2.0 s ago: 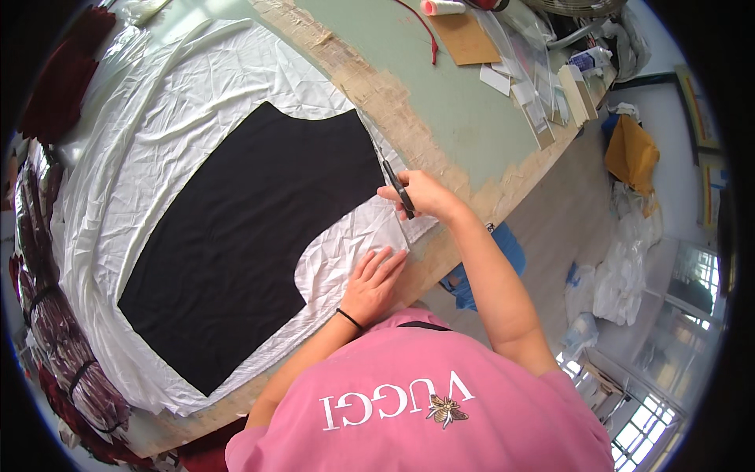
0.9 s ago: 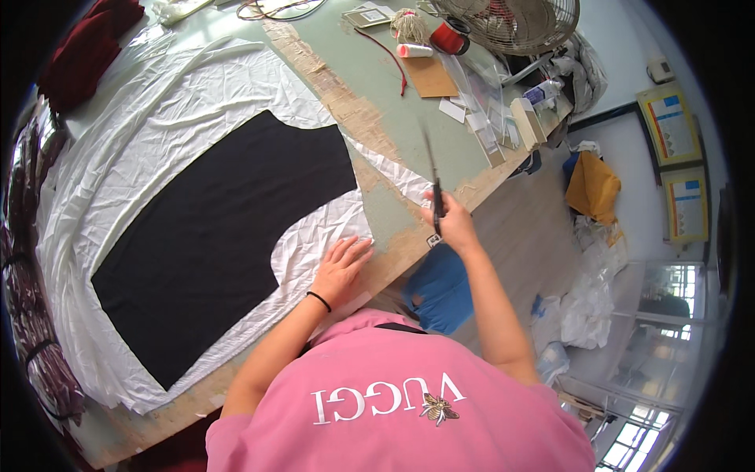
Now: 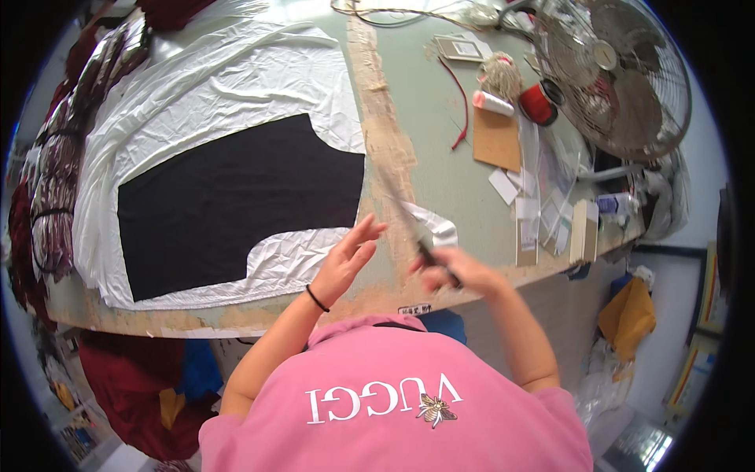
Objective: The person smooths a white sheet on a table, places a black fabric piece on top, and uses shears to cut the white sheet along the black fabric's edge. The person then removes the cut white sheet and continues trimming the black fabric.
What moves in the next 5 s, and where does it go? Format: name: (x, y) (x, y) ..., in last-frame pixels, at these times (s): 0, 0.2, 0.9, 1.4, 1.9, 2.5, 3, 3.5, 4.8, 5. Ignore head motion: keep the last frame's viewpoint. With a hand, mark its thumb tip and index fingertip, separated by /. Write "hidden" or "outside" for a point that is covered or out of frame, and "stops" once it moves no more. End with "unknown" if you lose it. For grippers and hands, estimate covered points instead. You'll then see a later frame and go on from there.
black-handled shears: (415, 234) (376, 247) (437, 205) (423, 177) (424, 169) (423, 169) (418, 171) (413, 173) (404, 174) (401, 175)
left hand: (367, 243)/(377, 224) (365, 229)/(385, 240) (349, 182)/(357, 164) (351, 187)/(360, 168) stops
right hand: (421, 275)/(417, 269) (411, 305)/(386, 295) (452, 228)/(460, 231) (446, 195)/(457, 197) (449, 184)/(458, 181) (450, 184)/(460, 178) (445, 186)/(454, 179) (440, 193)/(447, 185) (425, 196)/(436, 190) (422, 197)/(433, 192)

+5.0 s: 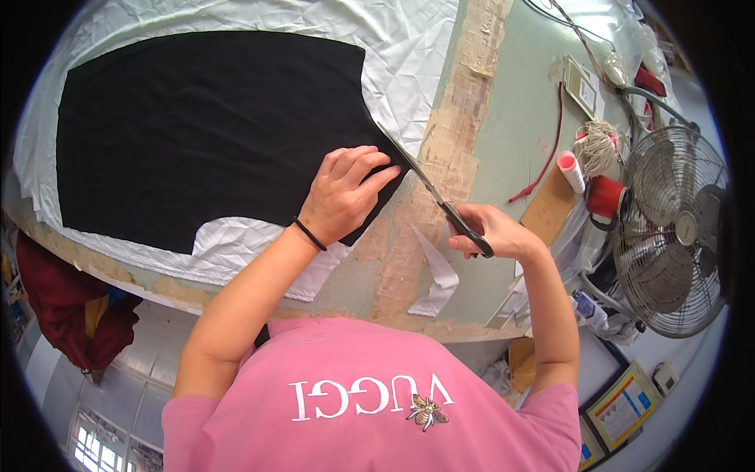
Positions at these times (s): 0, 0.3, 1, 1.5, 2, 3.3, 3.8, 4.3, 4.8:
black-handled shears: (435, 195) (433, 190) (423, 188) (413, 187) (404, 188) (382, 174) (373, 162) (373, 152) (375, 137)
left hand: (369, 182)/(394, 170) (371, 182)/(394, 170) (336, 134)/(355, 121) (331, 117)/(345, 101) stops
right hand: (448, 245)/(460, 237) (442, 237)/(456, 234) (432, 238)/(445, 233) (413, 239)/(429, 235) (399, 235)/(415, 237) (363, 217)/(380, 229) (348, 202)/(366, 216) (347, 188)/(366, 204) (348, 175)/(366, 192)

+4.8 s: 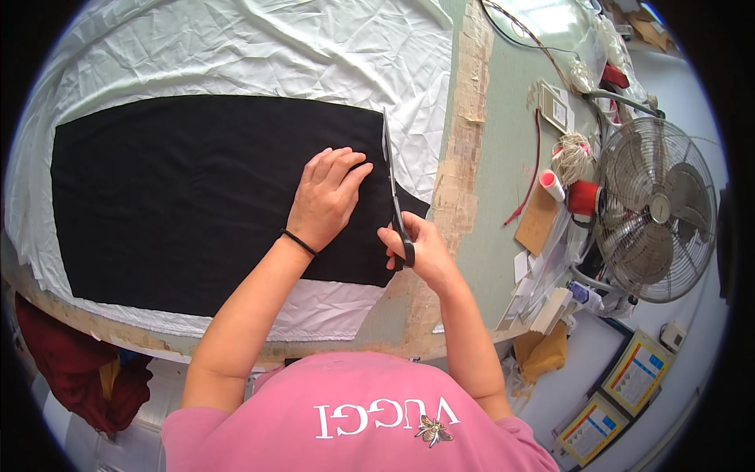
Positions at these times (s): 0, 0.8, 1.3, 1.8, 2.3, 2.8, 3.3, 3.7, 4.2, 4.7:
black-handled shears: (394, 192) (402, 185) (452, 157) (450, 132) (446, 135) (441, 132) (438, 131) (425, 125) (410, 122) (399, 115)
right hand: (377, 230)/(391, 241) (396, 220)/(403, 226) (474, 193)/(473, 190) (481, 161)/(483, 158) (477, 165)/(485, 157) (473, 163)/(480, 152) (467, 161)/(477, 152) (458, 157)/(468, 146) (446, 153)/(455, 141) (437, 146)/(447, 134)

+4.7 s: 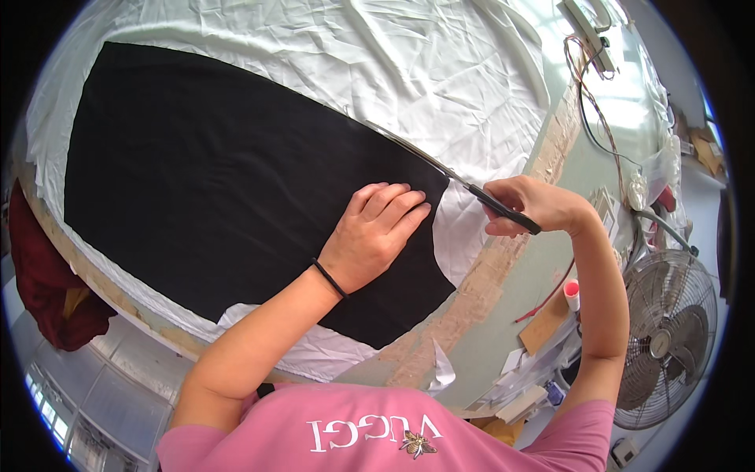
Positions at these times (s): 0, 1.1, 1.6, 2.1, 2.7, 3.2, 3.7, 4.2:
black-handled shears: (464, 183) (434, 161) (422, 151) (408, 142) (391, 131) (370, 122) (353, 112) (338, 100)
right hand: (490, 232)/(503, 221) (461, 208)/(478, 201) (446, 199)/(467, 192) (437, 189)/(453, 183) (421, 176)/(439, 172) (399, 164)/(420, 165) (383, 153)/(404, 153) (363, 140)/(388, 140)

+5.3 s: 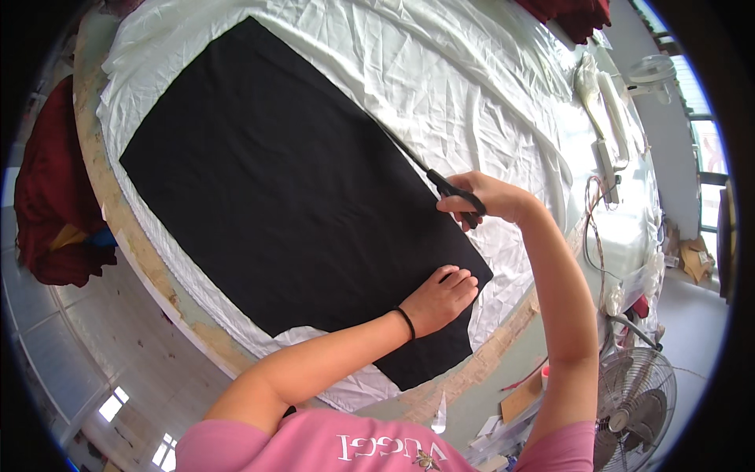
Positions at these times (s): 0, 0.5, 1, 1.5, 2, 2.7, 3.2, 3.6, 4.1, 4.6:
black-handled shears: (427, 171) (425, 167) (429, 174) (429, 181) (423, 176) (414, 164) (407, 157) (398, 148) (387, 135) (375, 122)
left hand: (462, 304)/(474, 289) (451, 325)/(471, 315) (294, 179)/(311, 163) (332, 148)/(350, 131) stops
right hand: (439, 207)/(452, 211) (434, 202)/(446, 206) (430, 208)/(451, 223) (430, 219)/(460, 234) (425, 208)/(454, 221) (417, 193)/(446, 211) (410, 190)/(439, 199) (396, 179)/(429, 188) (383, 162)/(418, 176) (372, 147)/(406, 163)

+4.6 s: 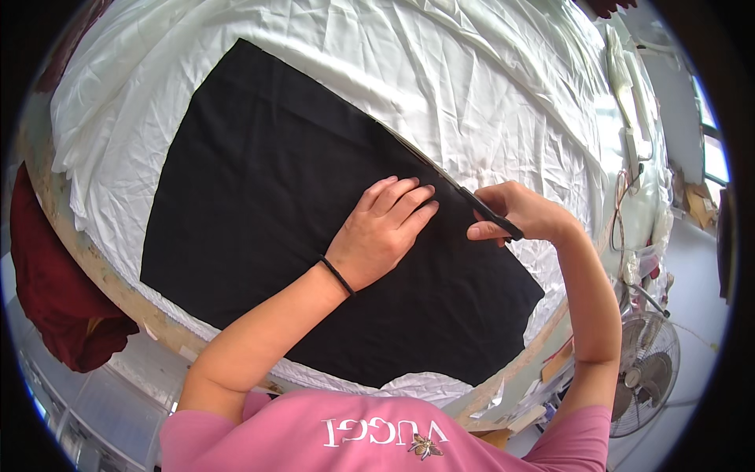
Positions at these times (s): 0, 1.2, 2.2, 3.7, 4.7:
black-handled shears: (455, 185) (432, 160) (412, 143) (392, 124) (365, 104)
left hand: (413, 223)/(432, 206) (418, 225)/(433, 206) (421, 224)/(436, 205) (287, 111)/(282, 74) (289, 112)/(281, 77)
right hand: (467, 235)/(487, 228) (446, 209)/(462, 209) (426, 191)/(447, 189) (404, 170)/(433, 174) (377, 148)/(409, 156)

